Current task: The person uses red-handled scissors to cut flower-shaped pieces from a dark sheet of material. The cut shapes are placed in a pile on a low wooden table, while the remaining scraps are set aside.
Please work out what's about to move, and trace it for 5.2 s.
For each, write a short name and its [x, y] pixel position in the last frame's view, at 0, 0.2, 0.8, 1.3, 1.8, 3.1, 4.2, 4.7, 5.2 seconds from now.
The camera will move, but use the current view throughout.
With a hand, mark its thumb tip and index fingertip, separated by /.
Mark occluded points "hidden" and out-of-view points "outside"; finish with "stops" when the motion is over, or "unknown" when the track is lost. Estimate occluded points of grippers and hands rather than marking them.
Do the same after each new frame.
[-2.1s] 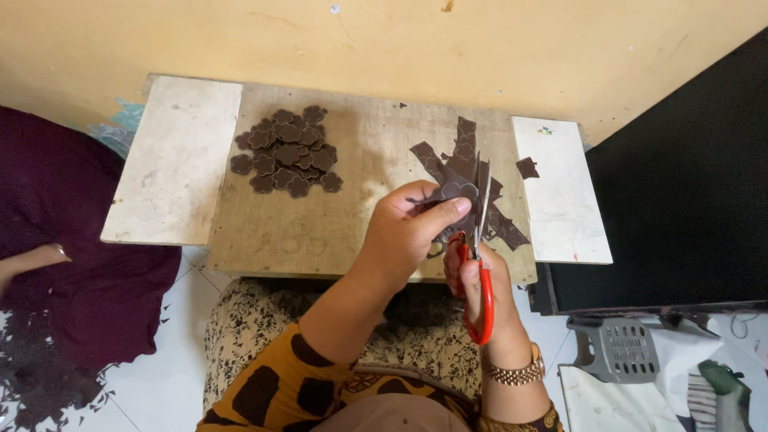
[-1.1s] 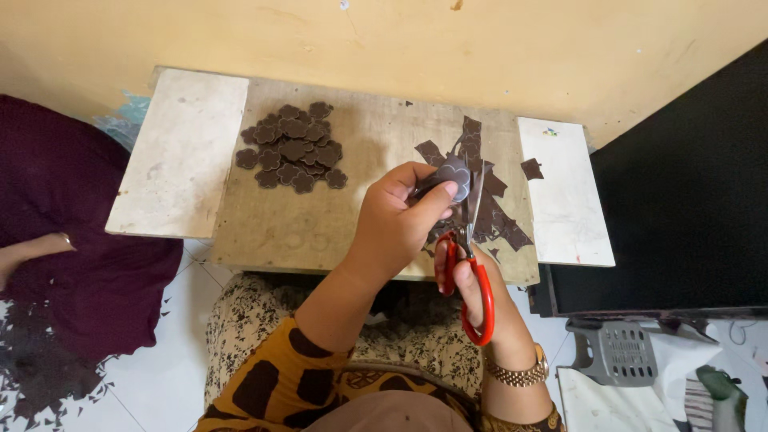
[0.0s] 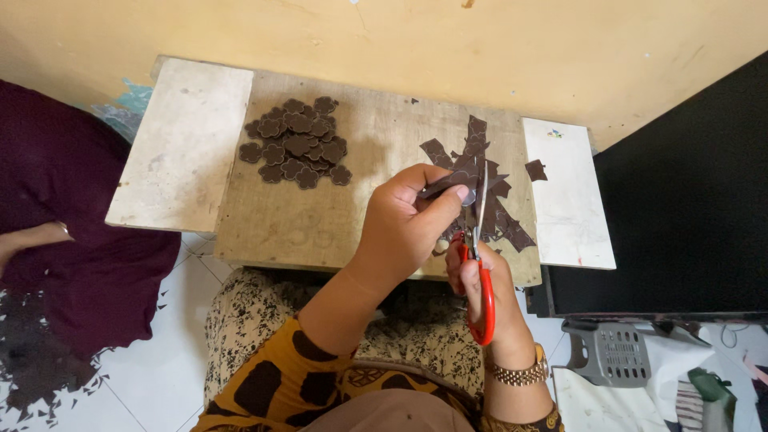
dark brown piece with flower outline: [458, 184] [456, 183] [456, 184] [447, 187] [459, 193] [457, 199] [482, 203] [469, 192] [461, 192]
left hand: [460, 194]/[460, 189] [460, 194]/[459, 181] [462, 198]/[461, 182] [452, 199]/[440, 170] [462, 201]/[456, 194] [460, 201]/[454, 204] [482, 211]/[475, 221] [468, 198]/[467, 199] [462, 196]/[461, 197]
right hand: [473, 264]/[455, 274] [469, 266]/[451, 275] [473, 273]/[449, 273] [463, 271]/[452, 278] [481, 273]/[447, 275] [462, 280]/[448, 275] [486, 269]/[455, 268] [484, 263]/[461, 271] [478, 271]/[463, 283]

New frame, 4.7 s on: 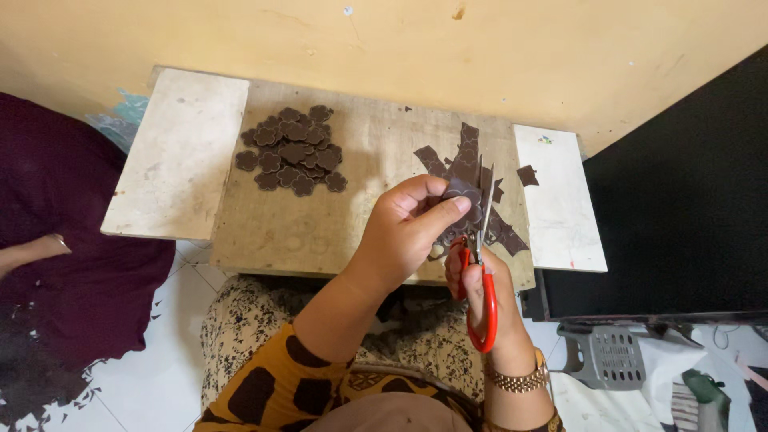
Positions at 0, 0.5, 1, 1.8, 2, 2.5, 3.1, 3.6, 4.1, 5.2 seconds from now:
red-handled scissors: [476, 252] [474, 258] [466, 255] [465, 257] [464, 256] [463, 258] stops
dark brown piece with flower outline: [462, 198] [454, 197] [451, 186] [453, 192] [452, 192] [452, 193] [448, 194] [450, 193] [441, 193] [439, 193]
left hand: [461, 203]/[460, 204] [455, 201]/[455, 203] [458, 199]/[446, 176] [459, 206]/[442, 181] [458, 204]/[441, 183] [457, 206]/[443, 190] [455, 205]/[440, 190] [457, 204]/[444, 196] [446, 204]/[435, 192] [448, 205]/[438, 189]
right hand: [477, 267]/[455, 276] [472, 275]/[457, 287] [465, 269]/[442, 278] [465, 268]/[435, 280] [467, 268]/[437, 283] [465, 277]/[431, 274] [465, 275]/[438, 281] [464, 272]/[436, 279] [458, 273]/[444, 286] [454, 279]/[434, 279]

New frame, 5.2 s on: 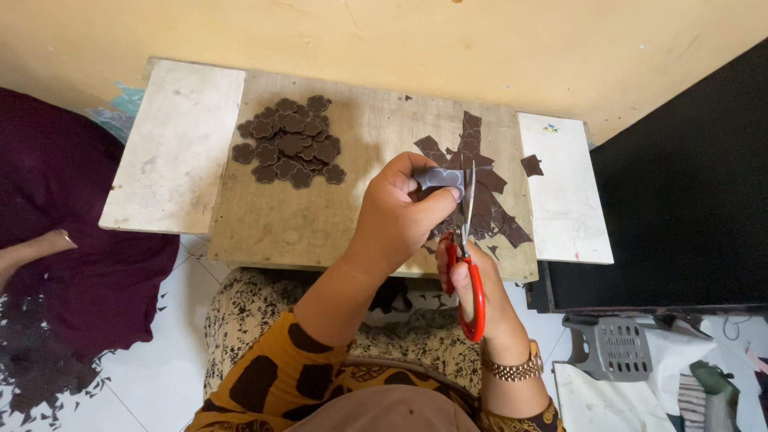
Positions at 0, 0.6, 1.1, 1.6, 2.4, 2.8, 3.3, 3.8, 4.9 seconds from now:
dark brown piece with flower outline: [443, 180] [444, 182] [443, 182] [437, 185] [434, 190] [432, 188] [432, 187] [439, 190] [451, 201]
left hand: [452, 192]/[442, 176] [452, 196]/[442, 178] [454, 196]/[447, 179] [445, 199]/[436, 179] [440, 206]/[432, 185] [439, 201]/[434, 188] [438, 200]/[432, 188] [445, 199]/[440, 196] [459, 206]/[459, 205]
right hand: [459, 268]/[439, 268] [459, 261]/[438, 273] [460, 264]/[443, 272] [454, 267]/[445, 278] [452, 276]/[441, 276] [456, 274]/[447, 284] [454, 269]/[444, 281] [460, 270]/[443, 278] [476, 266]/[445, 277]

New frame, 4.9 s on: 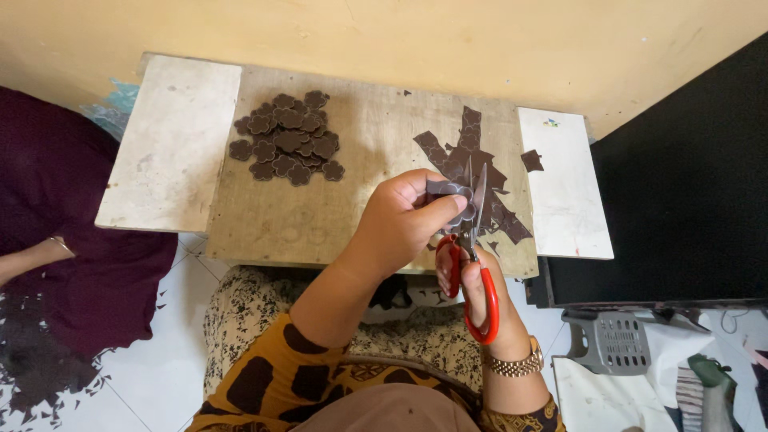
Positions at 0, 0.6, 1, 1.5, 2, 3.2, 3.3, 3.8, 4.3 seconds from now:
red-handled scissors: [469, 247] [471, 244] [467, 246] [459, 241] [455, 231] [463, 245] stops
dark brown piece with flower outline: [451, 197] [453, 196] [445, 188] [433, 182] [426, 176] [446, 180] [446, 180] [449, 180] [451, 185]
left hand: [459, 202]/[459, 201] [460, 197]/[460, 194] [448, 192]/[452, 191] [440, 188]/[445, 190] [432, 184]/[433, 182] [448, 191]/[447, 199] [449, 190]/[447, 198] [450, 190]/[448, 195] [453, 195]/[448, 199]
right hand: [477, 263]/[445, 274] [471, 261]/[450, 271] [462, 262]/[451, 275] [455, 253]/[450, 275] [439, 238]/[438, 258] [460, 260]/[441, 270] stops

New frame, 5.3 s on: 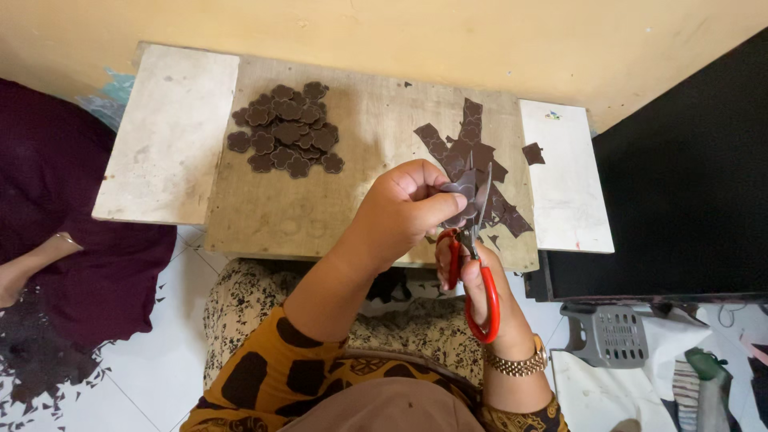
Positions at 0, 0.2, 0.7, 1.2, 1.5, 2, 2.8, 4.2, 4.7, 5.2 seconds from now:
left hand: [458, 201]/[449, 199] [458, 201]/[449, 201] [456, 202]/[453, 201] [452, 202]/[449, 200] [453, 199]/[445, 197] [462, 195]/[458, 192] [458, 187]/[456, 190] [453, 189]/[452, 184] [451, 197]/[451, 199] [449, 195]/[447, 198]
right hand: [477, 262]/[440, 262] [478, 259]/[444, 267] [482, 268]/[442, 271] [475, 275]/[444, 274] [471, 268]/[446, 271] [473, 256]/[449, 263] [482, 261]/[441, 273] [467, 260]/[452, 272] [467, 262]/[454, 273] [464, 259]/[457, 276]

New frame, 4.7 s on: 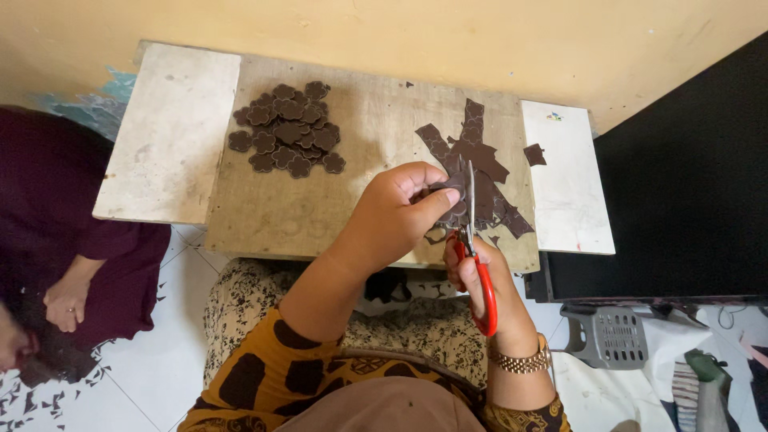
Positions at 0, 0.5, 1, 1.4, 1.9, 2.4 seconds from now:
dark brown piece with flower outline: [449, 192] [445, 191] [450, 180] [447, 183] [440, 177] [449, 169]
left hand: [452, 197]/[451, 198] [450, 195]/[448, 198] [461, 188]/[464, 191] [457, 193]/[457, 195] [448, 182]/[451, 184] [449, 179]/[447, 178]
right hand: [467, 262]/[454, 273] [465, 259]/[457, 276] [465, 250]/[447, 262] [468, 254]/[450, 265] [456, 251]/[448, 265] [456, 249]/[437, 263]

